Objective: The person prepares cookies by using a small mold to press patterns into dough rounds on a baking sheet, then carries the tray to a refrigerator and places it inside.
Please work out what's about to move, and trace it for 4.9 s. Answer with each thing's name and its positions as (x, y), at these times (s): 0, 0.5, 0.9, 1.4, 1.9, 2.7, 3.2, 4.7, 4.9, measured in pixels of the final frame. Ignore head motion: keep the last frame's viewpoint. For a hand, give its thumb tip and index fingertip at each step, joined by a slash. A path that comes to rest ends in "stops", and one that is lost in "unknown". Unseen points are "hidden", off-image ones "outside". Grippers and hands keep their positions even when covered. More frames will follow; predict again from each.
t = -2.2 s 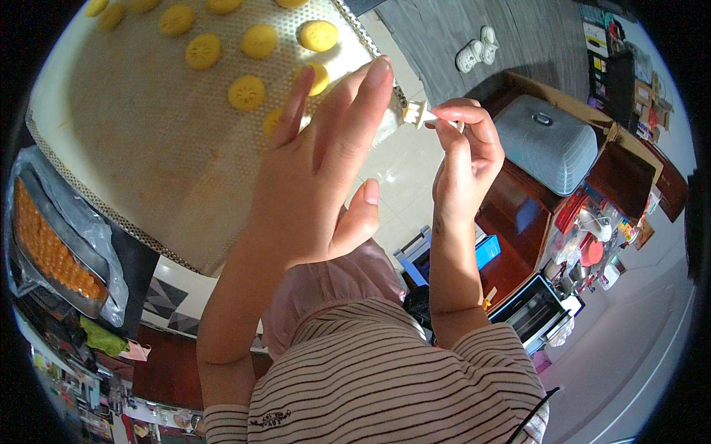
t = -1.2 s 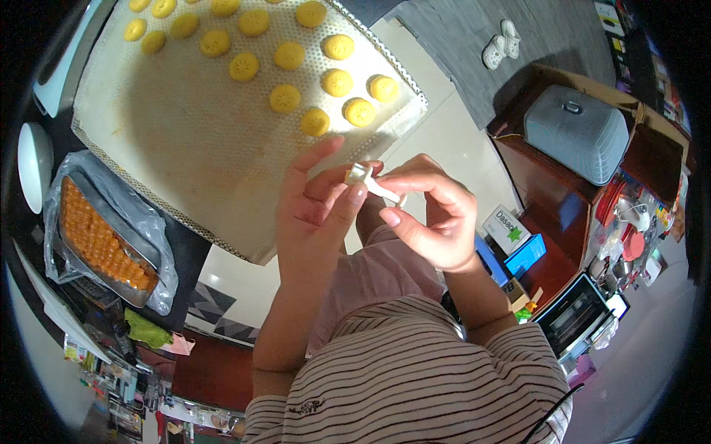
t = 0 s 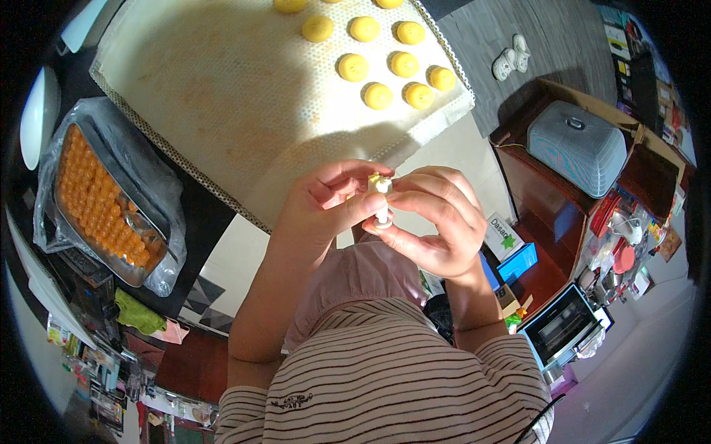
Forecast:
small white plunger cookie mold: (381, 200) (362, 205) (361, 202) (324, 183) (289, 178) (224, 170) stops
small scrap of yellow dough: (374, 179) (357, 183) (344, 181) (301, 164) (341, 191) hidden hidden hidden hidden
left hand: (381, 199)/(384, 167) (356, 201)/(366, 177) (344, 196)/(352, 173) (285, 160)/(307, 163) (332, 186)/(342, 192) (283, 162)/(299, 167) (284, 157)/(298, 163) (274, 154)/(289, 157) (271, 153)/(287, 158)
right hand: (374, 224)/(392, 197) (352, 233)/(375, 197) (352, 229)/(377, 191) (326, 212)/(336, 172) (349, 203)/(344, 179) (461, 108)/(466, 99) (442, 100)/(452, 94) (444, 120)/(448, 95) (442, 124)/(450, 95)

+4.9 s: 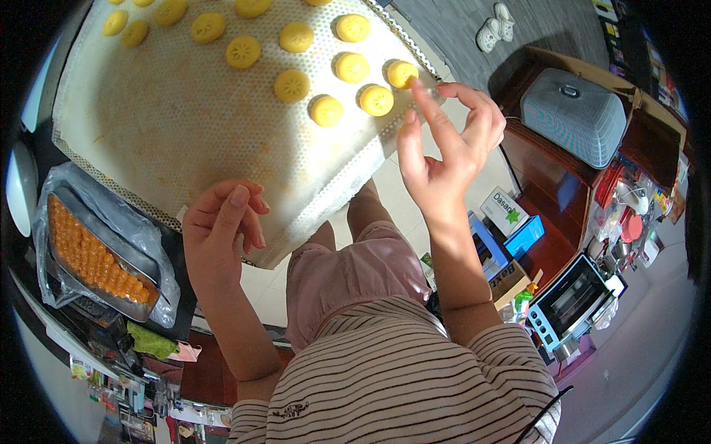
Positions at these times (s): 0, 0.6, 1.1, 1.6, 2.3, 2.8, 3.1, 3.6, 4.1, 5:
small scrap of yellow dough: hidden hidden (274, 182) (319, 171) (331, 177) (338, 176) (341, 175) (347, 175) (362, 169) (415, 76)
left hand: (232, 189)/(250, 189) (236, 189)/(253, 188) (259, 178)/(281, 177) (296, 168)/(323, 164) (318, 179)/(335, 183) (330, 187)/(329, 175) (332, 185)/(333, 175) (334, 182)/(341, 176) (332, 176)/(340, 176) (289, 176)/(299, 171)
right hand: (412, 123)/(416, 89) (426, 113)/(427, 75) (428, 112)/(422, 72) (341, 190)/(343, 165) (347, 189)/(340, 169) (347, 191)/(344, 171) (350, 188)/(346, 168) (353, 192)/(352, 170) (369, 181)/(368, 161) (421, 92)/(426, 77)

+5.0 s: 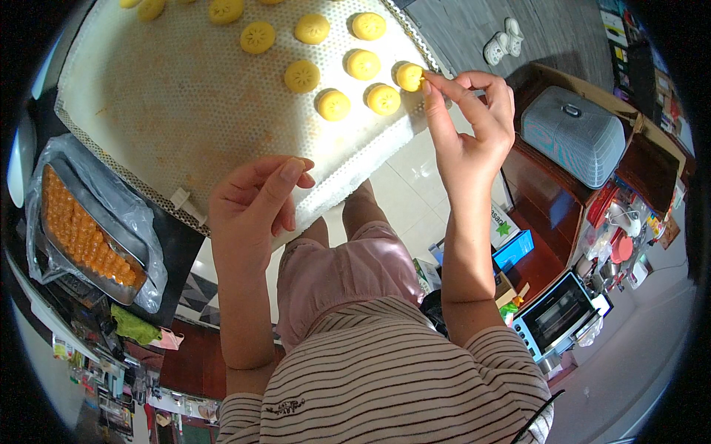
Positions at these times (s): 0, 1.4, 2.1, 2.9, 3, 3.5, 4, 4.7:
small scrap of yellow dough: (423, 80) hidden (329, 157) (434, 83) (422, 79) hidden hidden hidden
left hand: (289, 166)/(300, 163) (281, 168)/(294, 166) (316, 163)/(330, 162) (317, 165)/(339, 153) (298, 163)/(322, 151) (278, 157)/(307, 149) (275, 155)/(303, 147) (248, 163)/(274, 150)
right hand: (428, 97)/(434, 82) (418, 134)/(428, 85) (361, 179)/(363, 153) (431, 100)/(437, 87) (430, 90)/(435, 77) (427, 92)/(426, 73) (422, 111)/(423, 78) (443, 120)/(442, 80)

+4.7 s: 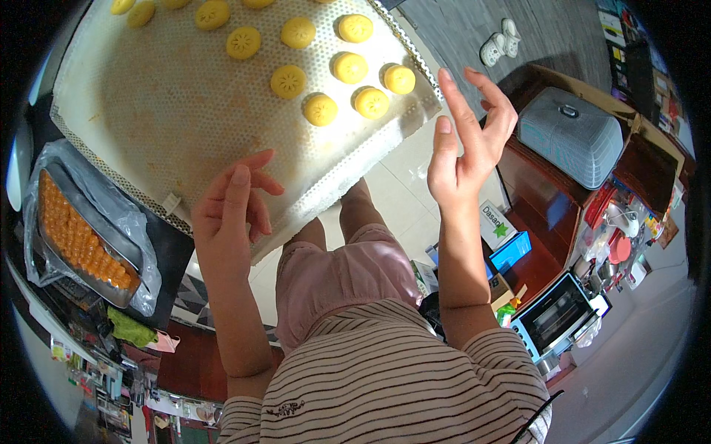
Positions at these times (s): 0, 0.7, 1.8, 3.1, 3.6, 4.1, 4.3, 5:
small white plunger cookie mold: (177, 208) (177, 208) (188, 175) hidden hidden hidden hidden hidden
lined baking tray with yellow dough rounds: (222, 97) (222, 97) (222, 97) (222, 97) (238, 48) (261, 58) (300, 71) (500, 105)
left hand: (237, 169)/(263, 155) (193, 197)/(209, 169) (199, 173)/(177, 169) unknown
right hand: (435, 122)/(433, 81) (433, 153)/(449, 113) outside (282, 211)/(282, 170) (315, 152)/(306, 139) (359, 135)/(346, 113) (406, 147)/(389, 123) (601, 169)/(587, 137)

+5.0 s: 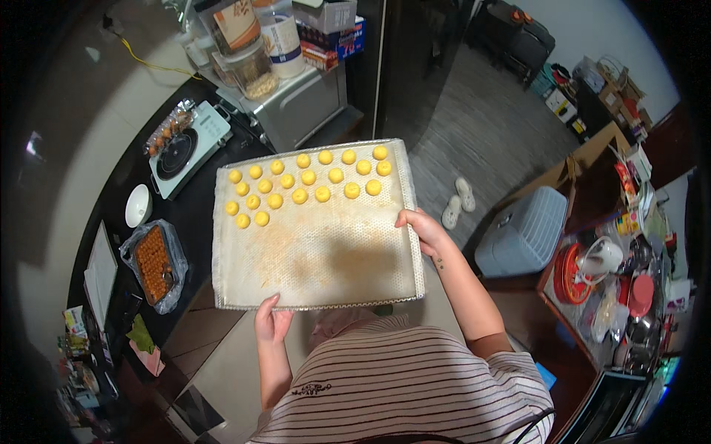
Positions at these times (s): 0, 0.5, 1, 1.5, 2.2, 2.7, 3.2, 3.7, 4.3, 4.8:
lined baking tray with yellow dough rounds: (317, 228) (309, 185) (344, 163) (334, 174) (329, 181) (321, 190) (311, 186) stops
black refrigerator door: (413, 67) (413, 67) outside outside outside outside outside stops
left hand: (274, 298)/(279, 279) (289, 295)/(289, 270) (362, 280)/(369, 262) (340, 283)/(367, 287) (339, 279)/(361, 301) (317, 283)/(336, 294) (309, 266)/(318, 262) (315, 279)/(311, 259) (318, 278)/(312, 254) (325, 280)/(304, 255)
right hand: (396, 223)/(383, 215) (474, 18)/(456, 32) outside outside/(482, 8) (575, 20)/(561, 23) outside (319, 53)/(284, 42) (309, 86)/(258, 70) stops

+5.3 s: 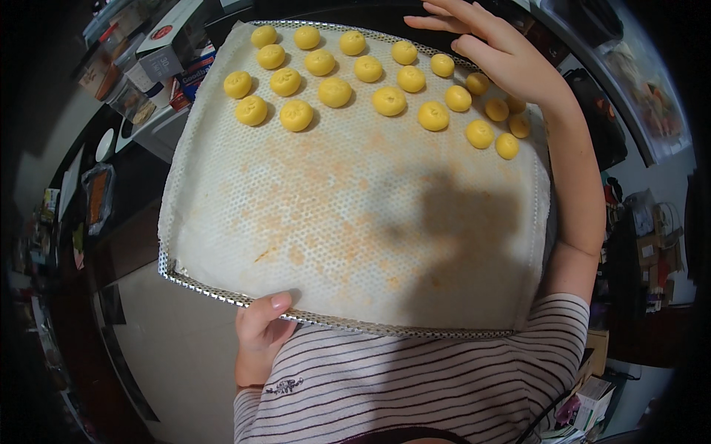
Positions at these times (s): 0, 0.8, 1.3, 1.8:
lined baking tray with yellow dough rounds: (355, 178) (347, 182) (350, 181) (341, 167)
left hand: (276, 305)/(274, 259) (308, 306)/(294, 288) (309, 309)/(296, 291) (291, 314)/(283, 272)
right hand: (465, 45)/outside (408, 38)/outside (405, 32)/outside (382, 35)/outside

